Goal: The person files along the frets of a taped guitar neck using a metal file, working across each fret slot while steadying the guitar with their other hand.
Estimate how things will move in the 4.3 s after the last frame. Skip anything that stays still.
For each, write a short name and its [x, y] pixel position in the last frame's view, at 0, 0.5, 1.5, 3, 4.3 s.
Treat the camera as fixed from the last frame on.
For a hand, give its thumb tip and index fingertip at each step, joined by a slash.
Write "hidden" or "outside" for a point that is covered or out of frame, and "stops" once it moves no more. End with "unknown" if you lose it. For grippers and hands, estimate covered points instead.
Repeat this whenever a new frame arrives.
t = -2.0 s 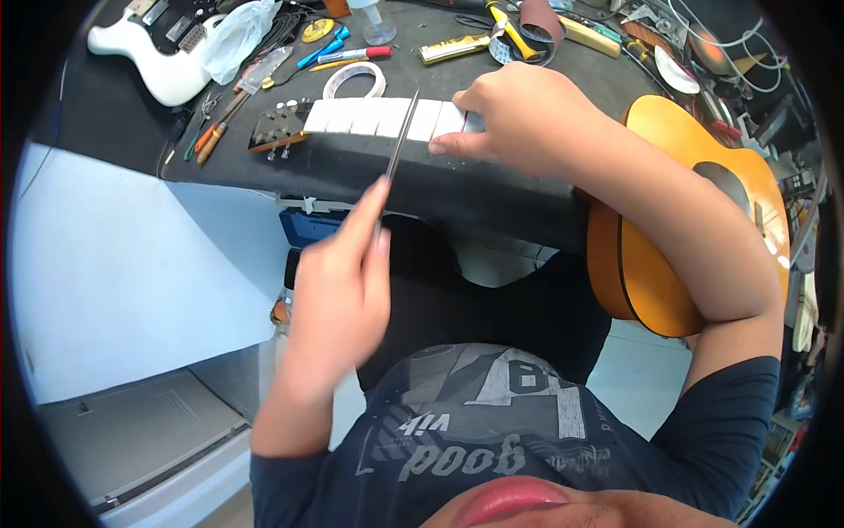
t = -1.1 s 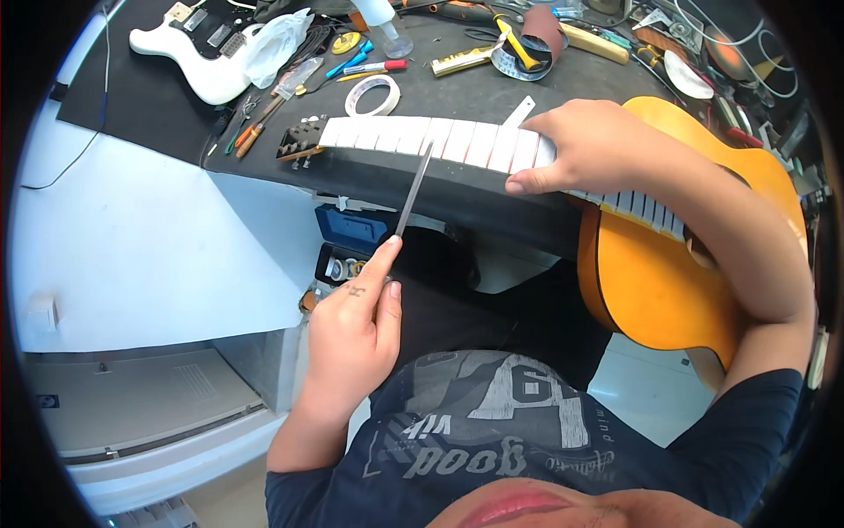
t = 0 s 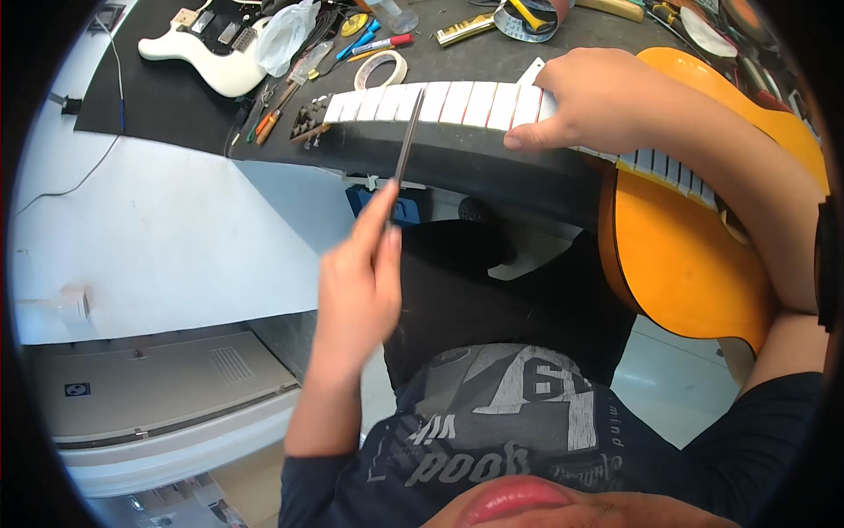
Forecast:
metal file: [404, 154] [409, 131] [414, 111] [423, 96] [417, 105]
left hand: [391, 228]/[389, 183] [393, 204]/[395, 157] [392, 176]/[392, 134] [404, 152]/[409, 114] [401, 157]/[402, 123]

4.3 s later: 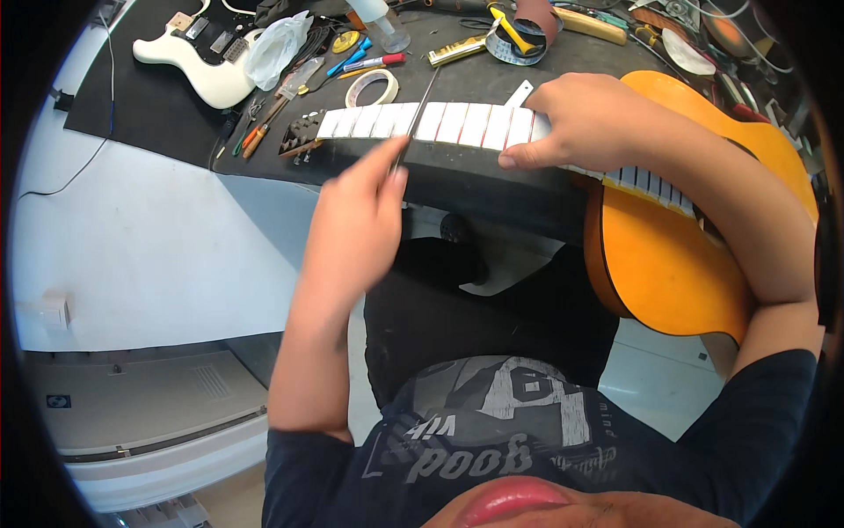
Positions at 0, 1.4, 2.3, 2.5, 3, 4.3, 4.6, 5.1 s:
metal file: [414, 124] [411, 154] [399, 177] [427, 117] [421, 131] [421, 111] [396, 177] [397, 185]
left hand: [398, 175]/[398, 141] [396, 206]/[400, 173] [381, 247]/[384, 200] [412, 166]/[417, 124] [408, 187]/[409, 150] [406, 165]/[410, 124] [379, 255]/[380, 215] [379, 257]/[379, 210]
right hand: [510, 157]/[554, 126] [517, 163]/[568, 133] [516, 169]/[570, 135] [522, 163]/[577, 135] [521, 162]/[574, 138] stops

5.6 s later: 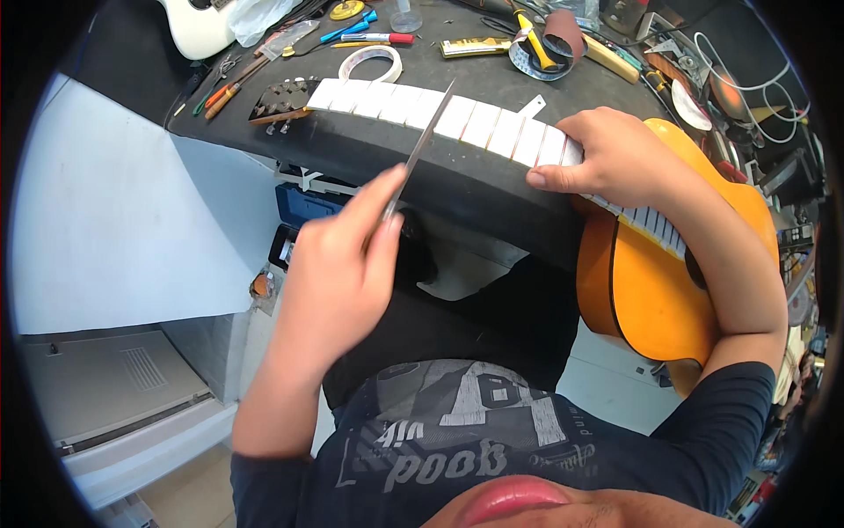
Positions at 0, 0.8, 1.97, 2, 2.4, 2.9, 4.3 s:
metal file: [418, 148] [392, 208] [418, 170] [403, 195] [426, 154] [413, 172] [405, 176]
left hand: [388, 221]/[397, 170] [370, 281]/[374, 226] [388, 242]/[395, 192] [374, 276]/[382, 222] [399, 232]/[407, 180] [384, 260]/[393, 202] [378, 263]/[386, 208]

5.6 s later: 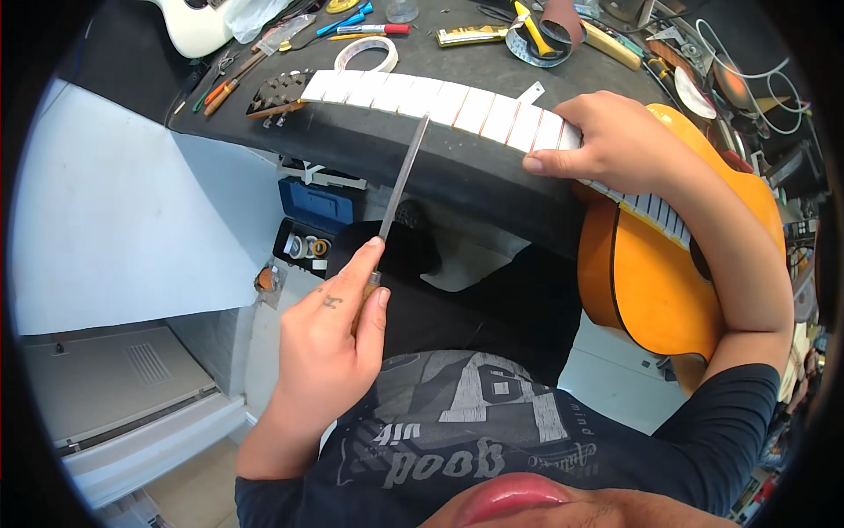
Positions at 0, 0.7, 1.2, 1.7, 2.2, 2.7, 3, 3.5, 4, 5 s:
metal file: [394, 199] [418, 114] [429, 101] [431, 102] [427, 103] [417, 199] [462, 81] [447, 89] [450, 96] [454, 103]
left hand: [377, 296]/[379, 240] [388, 184]/[396, 136] [405, 156]/[410, 117] [404, 168]/[409, 123] [400, 165]/[400, 130] [385, 292]/[396, 233] [437, 121]/[443, 82] [415, 135]/[420, 99] [420, 148]/[421, 111] [421, 172]/[430, 120]
right hand: [524, 161]/[569, 139] [520, 156]/[568, 132] [520, 158]/[570, 138] [521, 159]/[567, 134] [520, 160]/[564, 132] [518, 159]/[562, 135] [511, 148]/[561, 134] [500, 150]/[552, 130] [507, 153]/[557, 130] [513, 154]/[560, 133]

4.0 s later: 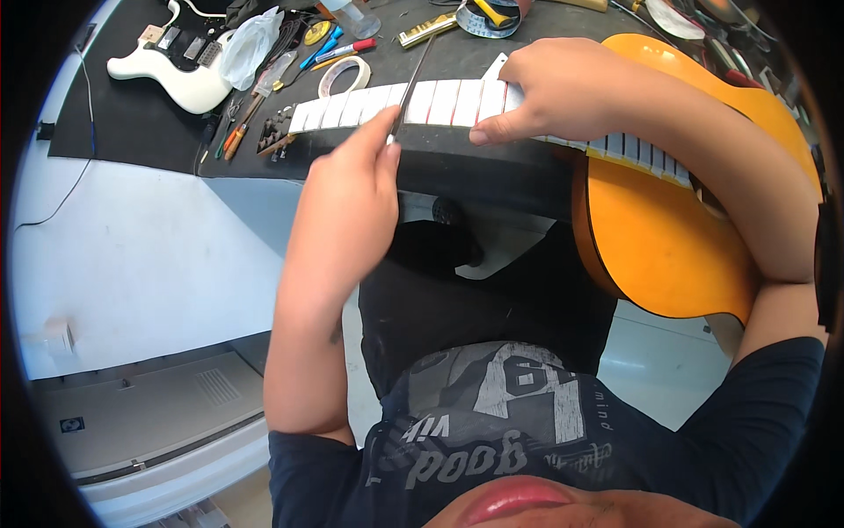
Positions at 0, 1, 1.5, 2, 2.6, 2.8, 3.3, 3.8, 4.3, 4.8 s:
metal file: [406, 98] [412, 103] [411, 119] [403, 148] [393, 177] [408, 99] [407, 108] [409, 110] [388, 200] [404, 172]
left hand: [389, 154]/[387, 119] [397, 174]/[395, 125] [394, 198]/[392, 151] [389, 229]/[387, 178] [385, 256]/[379, 207] [396, 154]/[392, 119] [395, 171]/[392, 122] [400, 171]/[397, 138] [372, 282]/[369, 234] [393, 250]/[389, 199]
right hand: [477, 135]/[535, 98] [484, 134]/[540, 100] [484, 133]/[539, 99] [484, 137]/[541, 101] [480, 139]/[532, 100] [482, 135]/[531, 97] [483, 135]/[534, 94] [481, 131]/[529, 94] [485, 134]/[538, 98] [494, 138]/[551, 108]

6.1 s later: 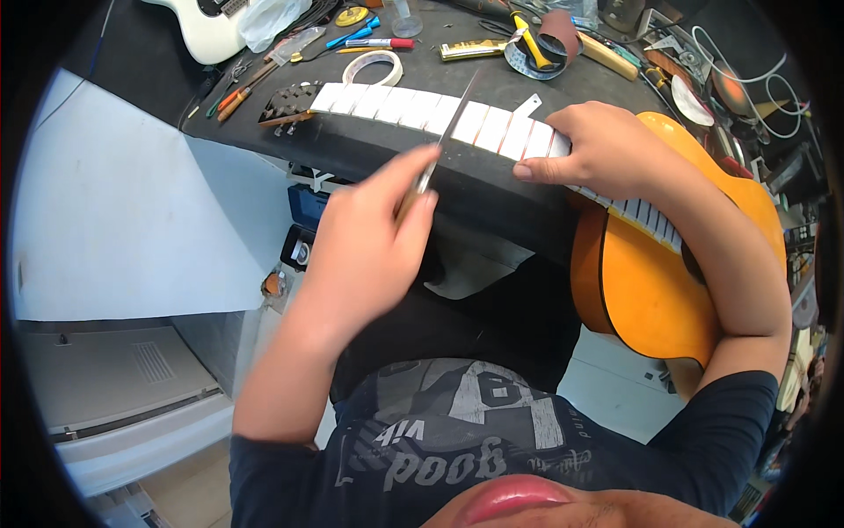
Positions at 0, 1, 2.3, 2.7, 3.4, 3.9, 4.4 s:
metal file: [448, 131] [424, 175] [454, 115] [443, 127] [395, 225] [452, 116] [450, 109]
left hand: [422, 199]/[432, 145] [395, 257]/[400, 205] [427, 170]/[431, 124] [419, 196]/[424, 145] [371, 312]/[375, 258] [436, 175]/[437, 132] [427, 163]/[431, 124]

